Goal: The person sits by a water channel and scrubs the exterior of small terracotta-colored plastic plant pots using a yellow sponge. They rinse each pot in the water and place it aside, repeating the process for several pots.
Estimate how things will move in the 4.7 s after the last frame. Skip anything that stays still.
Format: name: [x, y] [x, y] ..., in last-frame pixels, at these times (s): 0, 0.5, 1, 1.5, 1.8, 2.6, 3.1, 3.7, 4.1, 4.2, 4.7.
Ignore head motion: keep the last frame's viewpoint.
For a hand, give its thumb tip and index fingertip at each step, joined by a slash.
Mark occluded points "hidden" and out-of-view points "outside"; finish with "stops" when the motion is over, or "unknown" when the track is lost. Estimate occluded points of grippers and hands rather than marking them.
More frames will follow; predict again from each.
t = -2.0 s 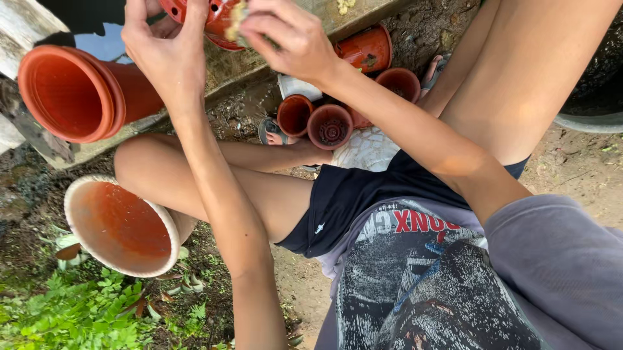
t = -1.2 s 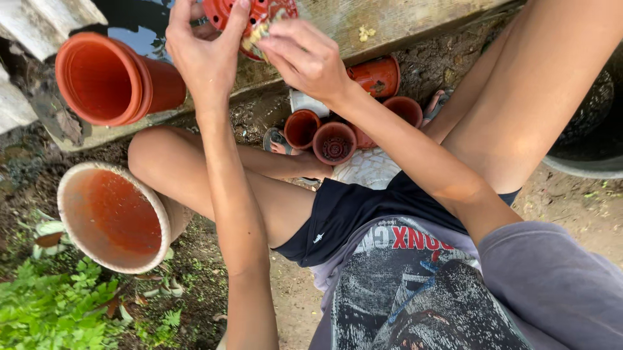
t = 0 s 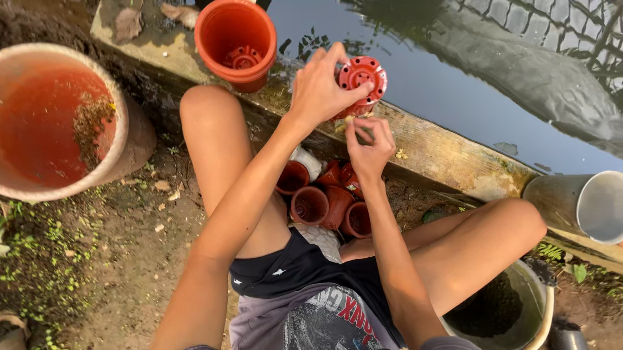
worn yellow sponge: [354, 119] [365, 106] [351, 116] [358, 106] [389, 89] [369, 110] [356, 116] [359, 110] [352, 110] [355, 119] [357, 102]
left hand: [369, 88]/[342, 69] [369, 88]/[347, 62] [368, 84]/[338, 66] [375, 78]/[342, 61] [380, 77]/[347, 64] [381, 76]/[360, 54] [382, 76]/[349, 67] [382, 73]/[357, 51] [378, 69]/[356, 54] [378, 68]/[353, 60] [378, 69]/[350, 56]
right hand: [353, 123]/[358, 119] [357, 122]/[361, 117] [344, 117]/[347, 112] [346, 119]/[351, 118] [382, 106]/[382, 103] [371, 117]/[369, 109] [352, 115]/[357, 110] [349, 115]/[353, 111] [348, 113]/[352, 109] [349, 112]/[352, 108] [346, 114]/[351, 114]

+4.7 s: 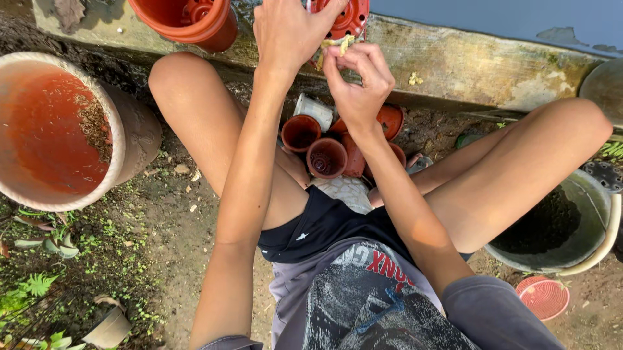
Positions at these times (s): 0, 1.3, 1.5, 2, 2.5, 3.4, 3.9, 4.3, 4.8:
small terracotta-colored plastic pot: [339, 21] [341, 17] [337, 17] [347, 9] outside outside outside outside outside
worn yellow sponge: [337, 46] [348, 53] [359, 40] [369, 22] outside [573, 6] [578, 4] [571, 8] [566, 8]
left hand: outside outside/[309, 3] outside outside [385, 15]/outside outside outside outside outside
right hand: [328, 64]/[334, 63] [342, 59]/[344, 55] [359, 45]/[358, 41] [372, 26]/[371, 3] outside [580, 13]/outside [587, 11]/outside [580, 13]/outside [573, 14]/outside

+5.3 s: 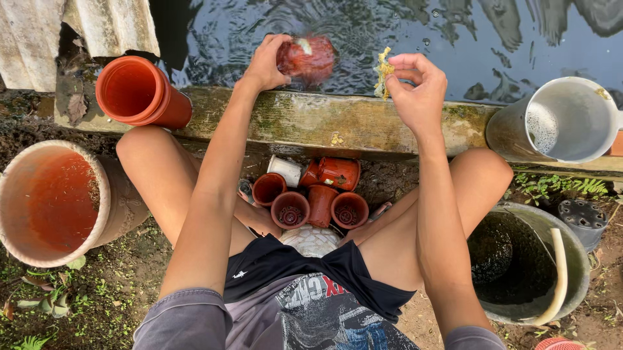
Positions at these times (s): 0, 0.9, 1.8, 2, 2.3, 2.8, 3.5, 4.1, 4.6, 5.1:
small terracotta-colored plastic pot: [307, 58] [292, 61] [301, 96] [302, 99] [306, 99] [306, 108] [306, 108] [309, 109] [311, 112] [314, 112]
worn yellow sponge: [384, 73] [370, 76] [344, 99] [342, 100] [342, 100] [312, 113] [301, 122] [308, 119] [311, 127] [317, 115]
left hand: [289, 81]/[289, 41] [276, 102]/[257, 55] [287, 142]/[290, 122] [280, 136]/[303, 131] [276, 136]/[308, 132] [271, 137]/[307, 134] [271, 134]/[309, 133] [278, 129]/[312, 134] [285, 132]/[310, 135] [288, 136]/[315, 136]
right hand: [391, 76]/[392, 62] [376, 80]/[382, 59] [348, 103]/[347, 85] [347, 102]/[345, 85] [347, 101]/[345, 86] [320, 117]/[317, 101] [307, 119]/[301, 114] [306, 118]/[307, 109] [315, 125]/[314, 113] [317, 110]/[317, 100]

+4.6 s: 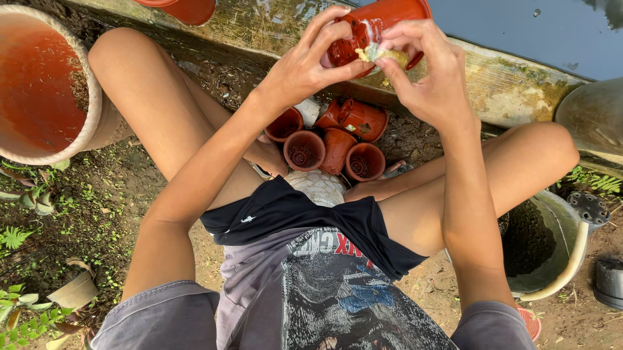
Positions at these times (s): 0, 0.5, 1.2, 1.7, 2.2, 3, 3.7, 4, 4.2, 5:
small terracotta-colored plastic pot: [377, 35] [382, 36] [382, 43] [380, 48] outside outside outside outside outside [340, 38]
worn yellow sponge: [382, 55] [397, 40] [392, 57] [437, 40] [479, 25] [484, 48] [545, 8] [532, 3] [520, 5] [449, 14]
left hand: [332, 56]/[370, 66] [334, 61]/[378, 70] [333, 62]/[374, 72] [318, 55]/[381, 73] [312, 22]/outside unknown
right hand: [386, 55]/[394, 37] [398, 34]/[407, 18] [392, 52]/[401, 40] unknown

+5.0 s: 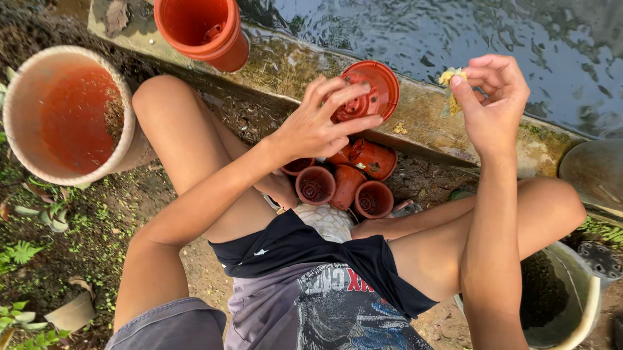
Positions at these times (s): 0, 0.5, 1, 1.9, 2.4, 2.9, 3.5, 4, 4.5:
small terracotta-colored plastic pot: [364, 96] [373, 88] [375, 84] [374, 84] [373, 89] [377, 87] [383, 88] [383, 90] [388, 90]
worn yellow sponge: [453, 85] [420, 99] [415, 89] [384, 88] [361, 90] [375, 89] [387, 91] [384, 93] [391, 85]
left hand: [345, 130]/[375, 121] [379, 122]/[371, 61] [382, 119]/[368, 53] [386, 121]/[365, 55] [388, 122]/[365, 57] [391, 121]/[367, 58] [395, 122]/[370, 60] stops
right hand: [456, 78]/[474, 68] [435, 85]/[429, 75] [418, 83]/[428, 68] [379, 89]/[382, 66] [359, 88]/[356, 68] [374, 93]/[382, 54] [386, 93]/[393, 53] [383, 92]/[392, 53] [393, 84]/[386, 66]

